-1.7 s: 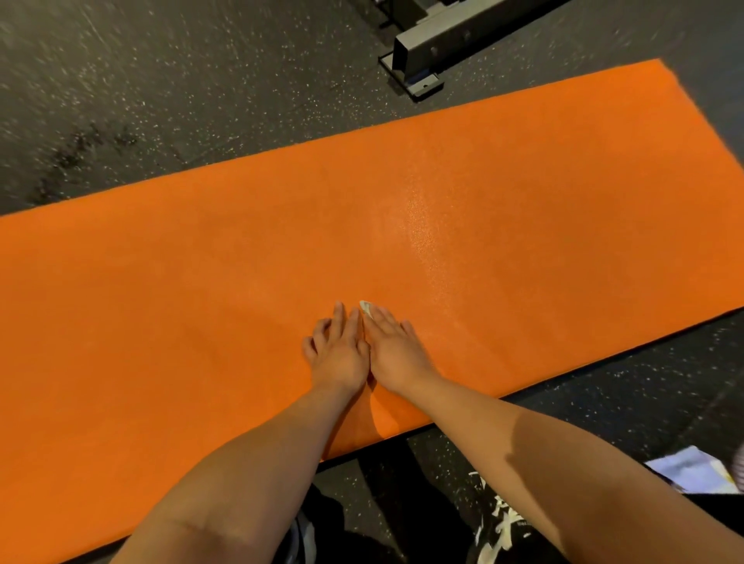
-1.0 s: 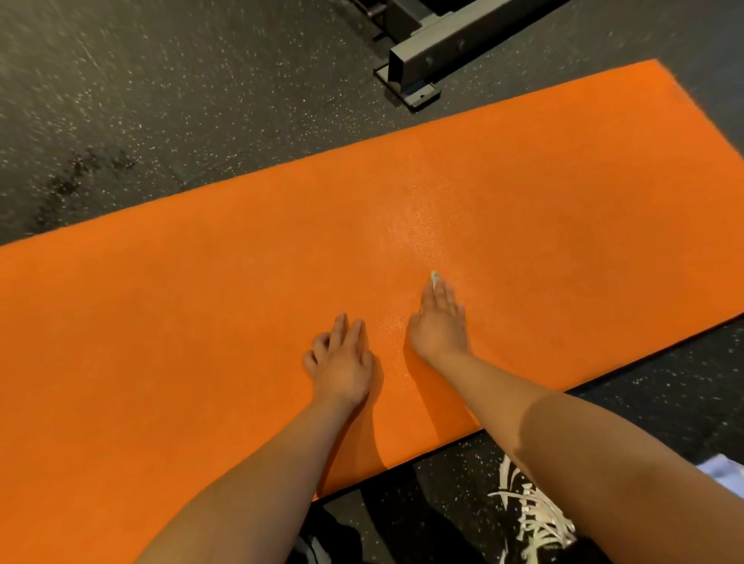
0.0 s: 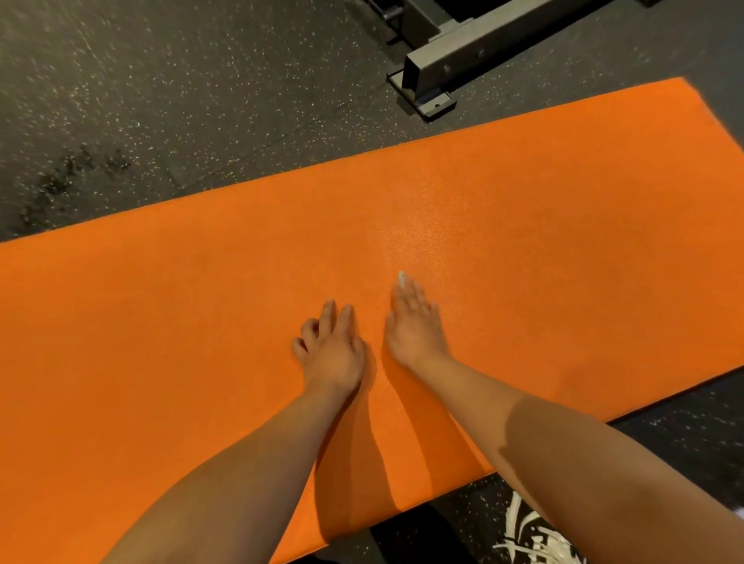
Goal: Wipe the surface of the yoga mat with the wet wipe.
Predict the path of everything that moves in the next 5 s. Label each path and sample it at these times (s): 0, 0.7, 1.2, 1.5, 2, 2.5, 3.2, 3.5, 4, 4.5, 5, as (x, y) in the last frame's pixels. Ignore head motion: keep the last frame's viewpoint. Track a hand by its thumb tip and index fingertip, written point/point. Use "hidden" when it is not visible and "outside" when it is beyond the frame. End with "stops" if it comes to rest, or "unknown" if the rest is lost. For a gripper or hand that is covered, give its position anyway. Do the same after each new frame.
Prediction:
white wet wipe: (402, 280) (385, 269) (410, 244) (362, 254) (401, 224) (402, 210) (362, 201) (355, 197) (361, 181) (380, 153) (352, 159)
left hand: (355, 333)/(345, 303) (357, 309)/(345, 281) (355, 292)/(344, 263) (354, 289)/(344, 262) (347, 269)/(339, 243) (346, 251)/(338, 226) (344, 233)/(340, 211) (345, 233)/(341, 212) (344, 200)/(334, 179) stops
right hand: (393, 311)/(399, 281) (388, 299)/(385, 269) (406, 272)/(408, 243) (369, 278)/(360, 249) (397, 250)/(398, 223) (396, 233)/(402, 208) (369, 225)/(362, 196) (359, 222)/(357, 194) (366, 202)/(361, 177) (386, 182)/(382, 148) (353, 190)/(351, 156)

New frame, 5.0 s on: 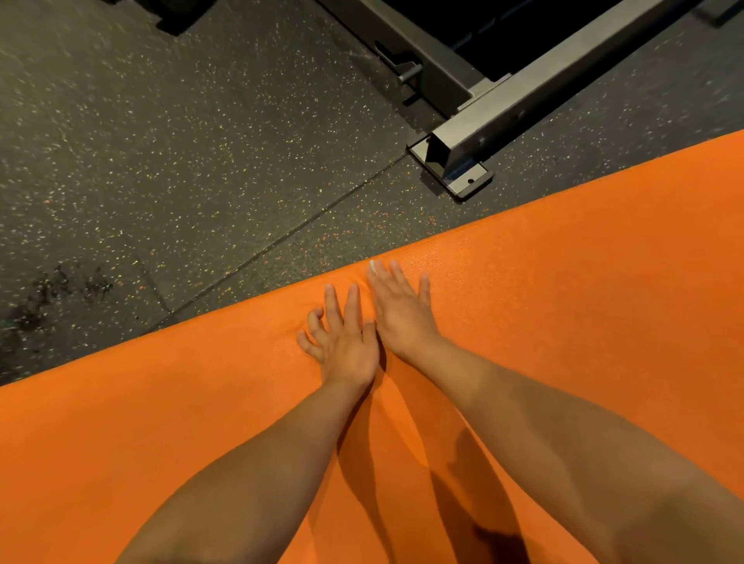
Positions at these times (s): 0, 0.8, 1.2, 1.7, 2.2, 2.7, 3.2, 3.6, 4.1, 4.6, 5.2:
white wet wipe: (373, 267) (401, 458) outside outside outside outside outside outside outside outside outside
left hand: (364, 321)/(351, 286) (401, 489)/(386, 444) outside outside outside outside outside outside outside outside outside
right hand: (377, 306)/(371, 263) (423, 501)/(403, 451) outside outside outside outside outside outside outside outside outside

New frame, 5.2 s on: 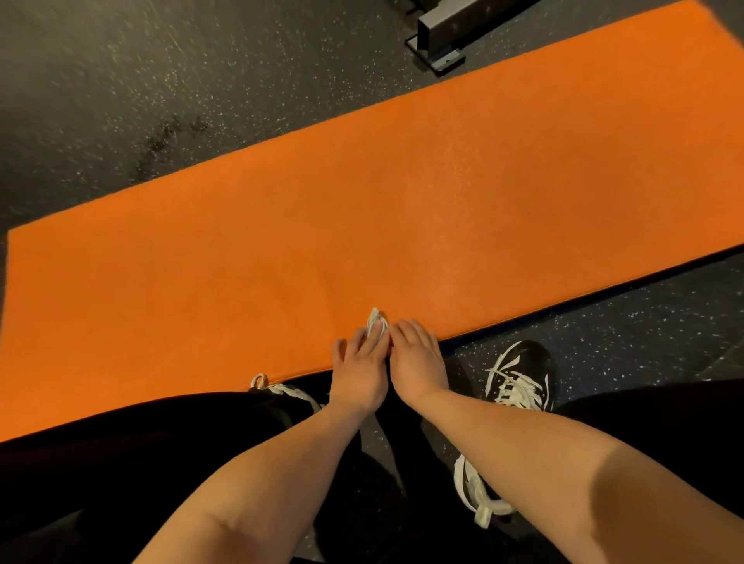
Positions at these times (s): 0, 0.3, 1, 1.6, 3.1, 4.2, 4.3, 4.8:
white wet wipe: (375, 320) (317, 324) (331, 331) (325, 340) (343, 329) (333, 316) (352, 296) (331, 296)
left hand: (381, 355)/(385, 324) (340, 351)/(330, 329) (328, 350)/(321, 331) (322, 361)/(312, 331) (338, 362)/(339, 333) (327, 340)/(327, 322) (322, 338)/(323, 319) (318, 341)/(311, 314)
right hand: (396, 342)/(396, 317) (393, 347)/(395, 321) (337, 353)/(329, 330) (339, 364)/(324, 340) (364, 362)/(342, 329) (347, 343)/(333, 315) (366, 323)/(355, 294) (345, 317)/(333, 294)

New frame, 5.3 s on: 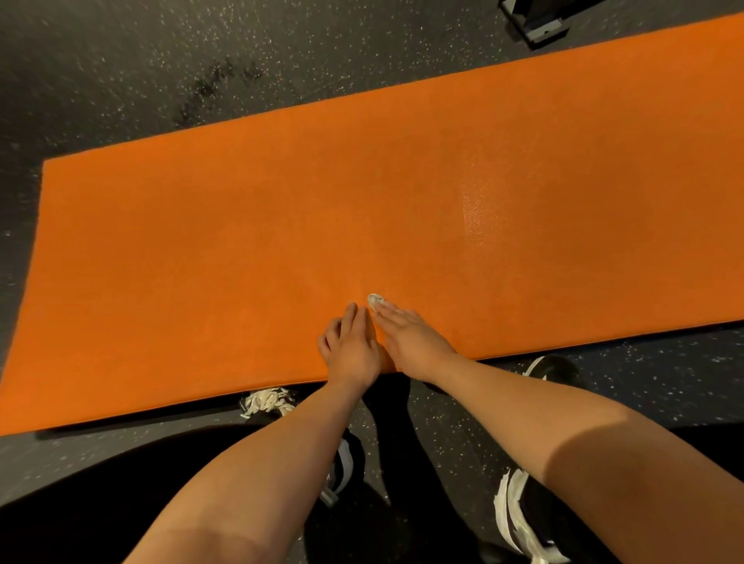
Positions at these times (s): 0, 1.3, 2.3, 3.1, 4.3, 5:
white wet wipe: (375, 300) (453, 232) (419, 234) (390, 223) (401, 194) (445, 163)
left hand: (368, 336)/(360, 305) (371, 307)/(365, 279) (370, 292)/(359, 265) (376, 254)/(372, 227) (369, 242)/(366, 217) (368, 228)/(363, 203)
right hand: (392, 331)/(376, 301) (441, 269)/(449, 236) (414, 269)/(421, 240) (397, 253)/(392, 224) (409, 227)/(402, 196) (438, 191)/(444, 168)

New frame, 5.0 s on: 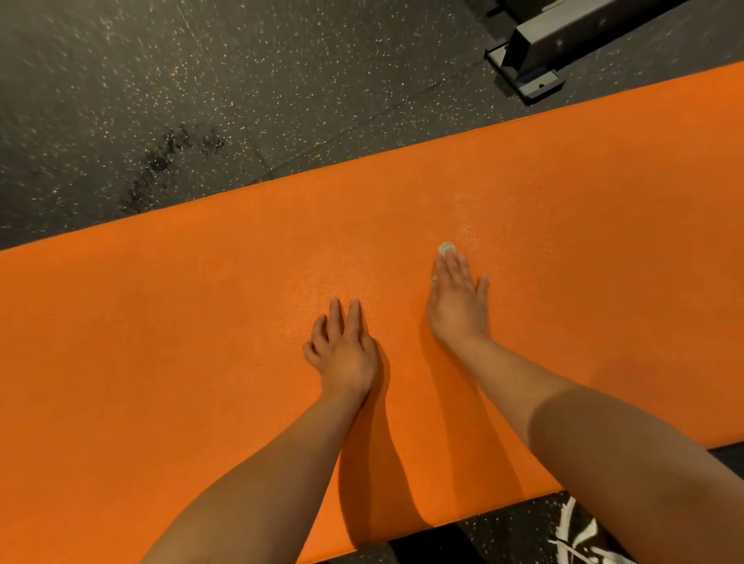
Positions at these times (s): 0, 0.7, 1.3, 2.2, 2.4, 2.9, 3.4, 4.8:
white wet wipe: (446, 249) (400, 248) (405, 236) (444, 201) (368, 216) (365, 216) (360, 199) (393, 159)
left hand: (363, 333)/(353, 300) (359, 314)/(350, 281) (355, 291)/(344, 259) (358, 267)/(347, 237) (357, 267)/(346, 236) (360, 250)/(350, 229) (361, 244)/(349, 212) (366, 202)/(351, 180)
right hand: (441, 282)/(445, 252) (393, 284)/(395, 251) (399, 273)/(400, 238) (442, 238)/(444, 201) (372, 252)/(366, 217) (372, 247)/(363, 217) (369, 230)/(360, 197) (392, 190)/(392, 157)

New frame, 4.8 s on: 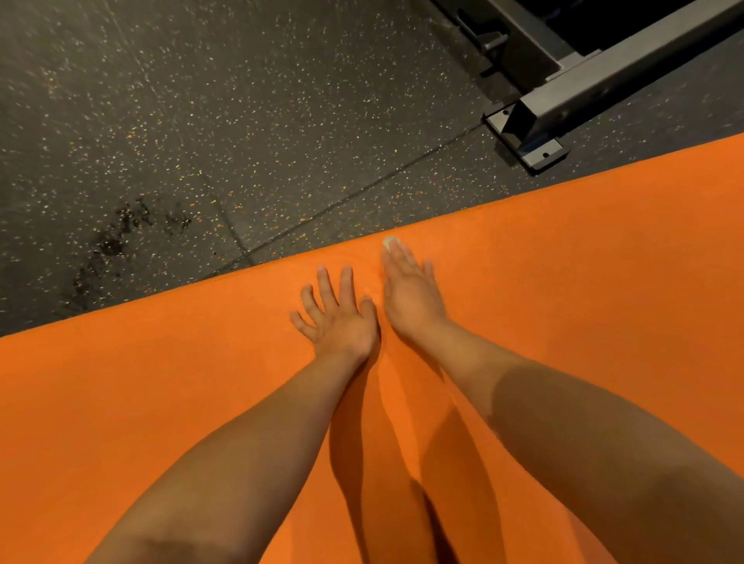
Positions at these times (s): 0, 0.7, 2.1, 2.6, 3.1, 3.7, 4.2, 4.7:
white wet wipe: (392, 244) (363, 239) (408, 559) outside outside outside outside outside
left hand: (363, 296)/(344, 268) (364, 297)/(345, 266) outside outside outside outside outside outside
right hand: (392, 280)/(391, 242) (370, 277)/(358, 236) outside/(394, 552) outside outside outside outside outside

